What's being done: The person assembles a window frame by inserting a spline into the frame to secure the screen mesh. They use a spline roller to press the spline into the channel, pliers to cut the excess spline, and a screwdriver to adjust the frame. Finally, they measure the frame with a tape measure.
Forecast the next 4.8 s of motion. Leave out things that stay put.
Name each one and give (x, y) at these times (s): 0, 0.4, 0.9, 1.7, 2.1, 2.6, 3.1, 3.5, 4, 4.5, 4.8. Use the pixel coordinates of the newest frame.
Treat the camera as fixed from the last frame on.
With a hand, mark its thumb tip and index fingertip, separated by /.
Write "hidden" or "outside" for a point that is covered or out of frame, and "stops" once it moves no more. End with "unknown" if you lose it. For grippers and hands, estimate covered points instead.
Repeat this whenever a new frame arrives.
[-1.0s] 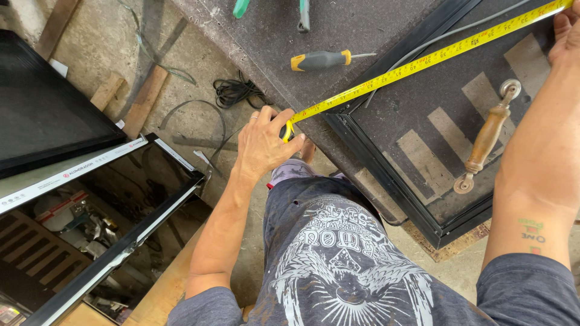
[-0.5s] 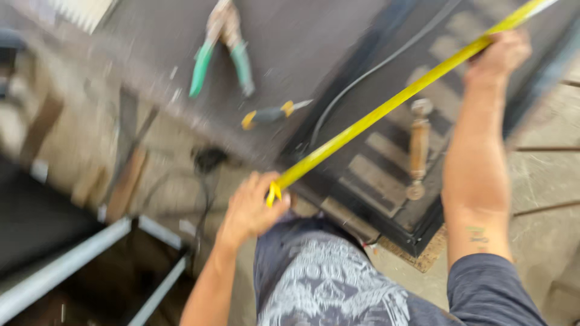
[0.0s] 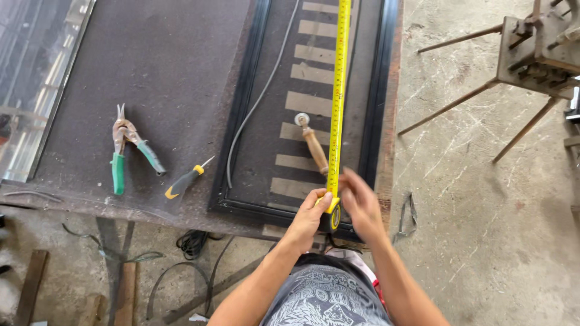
yellow and black tape measure: (333, 212) (371, 217) (375, 276) (364, 232) (373, 270) (364, 287) (357, 290) (357, 289) (349, 186) (329, 100) (325, 158)
left hand: (329, 196)/(333, 193) (360, 171)/(363, 178) (338, 84)/(335, 72) (329, 57)/(324, 45) unknown
right hand: (338, 193)/(340, 172) (369, 222)/(376, 195) (364, 284)/(376, 256) (356, 237)/(368, 217) (369, 275)/(370, 251) (371, 292)/(362, 270) (371, 291)/(360, 269) (371, 290)/(360, 267) (361, 185)/(361, 169) (331, 83)/(329, 83) (323, 155)/(329, 140)

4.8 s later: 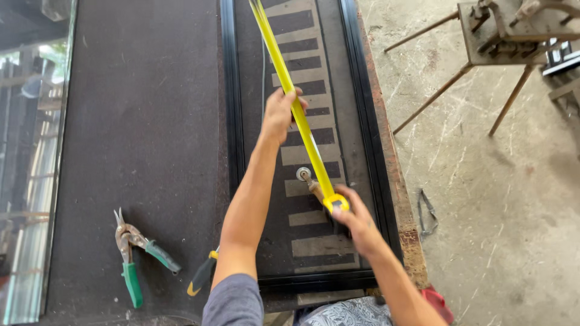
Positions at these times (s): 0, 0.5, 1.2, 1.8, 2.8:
yellow and black tape measure: (337, 207) (315, 273) (200, 236) stops
black window screen frame: (304, 131) (304, 131) (314, 147) (302, 118) (300, 118)
left hand: (294, 96)/(302, 96) (296, 252)/(310, 246) (233, 170)/(220, 161) (230, 93)/(219, 101) (232, 90)/(218, 100)
right hand: (335, 208)/(335, 186) (345, 307)/(341, 276) (390, 253)/(404, 238) (391, 246)/(404, 237) (375, 184)/(394, 169)

